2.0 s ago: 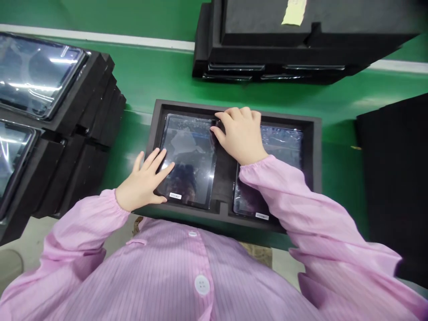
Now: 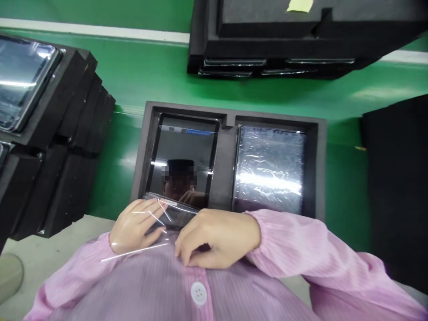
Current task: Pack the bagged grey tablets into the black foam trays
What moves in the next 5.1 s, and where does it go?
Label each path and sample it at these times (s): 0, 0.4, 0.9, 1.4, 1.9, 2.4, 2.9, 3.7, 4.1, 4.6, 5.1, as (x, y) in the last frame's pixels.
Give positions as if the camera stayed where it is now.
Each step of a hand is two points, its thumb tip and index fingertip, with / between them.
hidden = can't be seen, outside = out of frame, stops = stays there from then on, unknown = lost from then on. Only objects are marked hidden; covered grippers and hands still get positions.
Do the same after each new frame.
grey tablet in clear plastic bag: (183, 160) (183, 160) (183, 160) (183, 160) (183, 160) (183, 160) (183, 160) hidden hidden (231, 166) (260, 209)
grey tablet in clear plastic bag: (270, 174) (270, 174) (270, 174) (270, 174) (270, 174) (270, 174) (270, 188) (180, 170) (178, 171) (219, 181) (225, 202)
left hand: (160, 223)/(167, 207) (187, 203)/(179, 197) (235, 214)/(242, 199) (237, 208)/(234, 191) (236, 208)/(228, 189) (249, 207)/(240, 177) (269, 203)/(263, 189) (158, 178)/(159, 167) (174, 172)/(171, 168) (167, 188)/(161, 172) unknown
right hand: (189, 264)/(190, 272) (250, 162)/(251, 161) (301, 137)/(294, 129) (291, 175)/(294, 181) (258, 117)/(257, 120) (332, 167)/(334, 144) (290, 191)/(312, 164) (202, 176)/(219, 179) (204, 174)/(219, 176) (242, 220)/(250, 207) unknown

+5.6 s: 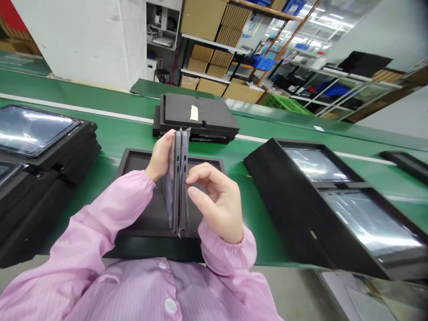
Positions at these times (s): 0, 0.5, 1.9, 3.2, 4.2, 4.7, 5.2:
grey tablet in clear plastic bag: (184, 182) (198, 190) (187, 193) (175, 168) (186, 180) (177, 189) (182, 187)
grey tablet in clear plastic bag: (175, 182) (189, 189) (178, 196) (168, 168) (175, 181) (169, 189) (173, 187)
left hand: (167, 131)/(175, 146) (183, 139)/(188, 153) (165, 145)/(174, 161) (164, 117)/(173, 135) (165, 131)/(175, 149) (181, 111)/(184, 154) (185, 112)/(187, 150)
right hand: (187, 187)/(187, 184) (201, 188)/(205, 178) (177, 230)/(188, 177) (153, 239)/(171, 184) (160, 232)/(166, 194) (156, 207)/(160, 189) (159, 208)/(165, 183)

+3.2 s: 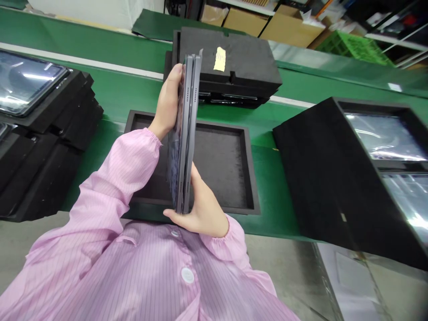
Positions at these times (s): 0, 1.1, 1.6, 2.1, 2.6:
grey tablet in clear plastic bag: (191, 134) (204, 150) (193, 161) (199, 159) (209, 160)
grey tablet in clear plastic bag: (182, 134) (190, 151) (182, 160) (187, 158) (194, 159)
left hand: (178, 49)/(190, 85) (179, 79)/(191, 108) outside/(211, 109) (226, 8)/(215, 103) (230, 7)/(213, 101)
right hand: (163, 211)/(185, 155) (171, 207)/(179, 166) (167, 179)/(171, 159) (169, 180)/(177, 153) (201, 221)/(224, 172)

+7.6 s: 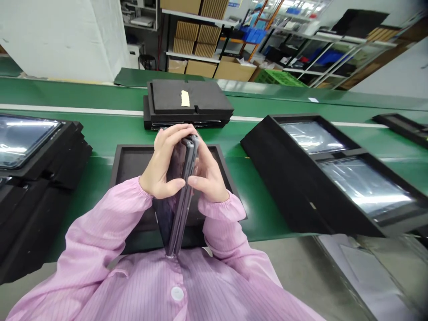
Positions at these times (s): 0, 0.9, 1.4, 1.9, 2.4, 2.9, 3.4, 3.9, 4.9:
grey tablet in clear plastic bag: (187, 196) (180, 200) (176, 198) (177, 197) (179, 197) (178, 196) (175, 200) stops
grey tablet in clear plastic bag: (175, 196) (170, 199) (166, 198) (168, 198) (170, 199) (169, 198) (166, 200) stops
left hand: (186, 191)/(195, 132) (187, 189)/(187, 140) (183, 189)/(183, 142) (181, 193)/(184, 139) (183, 200)/(188, 139) (182, 196)/(186, 141) (183, 182)/(184, 144) (181, 179)/(180, 144) (179, 195)/(181, 142)
right hand: (182, 175)/(185, 133) (181, 174)/(178, 134) (176, 177)/(177, 134) (176, 177)/(181, 134) (180, 176)/(183, 134) (178, 175)/(182, 133) (180, 166)/(180, 139) stops

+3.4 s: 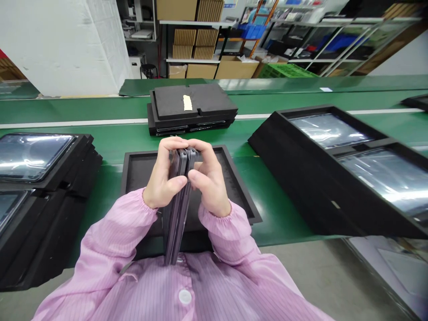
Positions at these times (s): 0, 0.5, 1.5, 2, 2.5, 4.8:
grey tablet in clear plastic bag: (183, 205) (182, 205) (182, 205) (183, 204) (180, 205) (212, 177)
grey tablet in clear plastic bag: (174, 205) (172, 205) (173, 206) (174, 206) (172, 205) (192, 182)
left hand: (189, 187)/(188, 150) (187, 184)/(184, 150) (186, 200)/(185, 148) unknown
right hand: (185, 171)/(184, 145) (183, 168)/(182, 145) (184, 170)/(181, 144) (186, 169)/(182, 144) (180, 186)/(180, 145) unknown

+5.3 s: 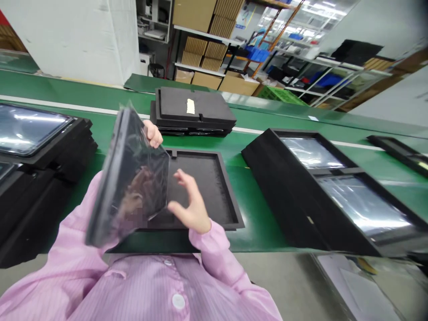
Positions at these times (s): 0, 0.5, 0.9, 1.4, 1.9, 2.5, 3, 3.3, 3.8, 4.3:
grey tablet in clear plastic bag: (177, 174) (155, 175) (153, 171) (150, 162) (155, 172) (190, 177) (201, 175) (189, 183) stops
grey tablet in clear plastic bag: hidden hidden hidden hidden hidden (141, 178) (147, 181) (149, 177) (150, 176) (147, 173)
right hand: (168, 205)/(177, 169) (183, 180)/(180, 179) (186, 176)/(185, 176) (119, 252)/(120, 258) (187, 192)/(191, 183) (222, 195)/(219, 193) (204, 200)/(204, 189) (189, 198)/(187, 192) (145, 195)/(143, 199) (154, 209)/(156, 214)

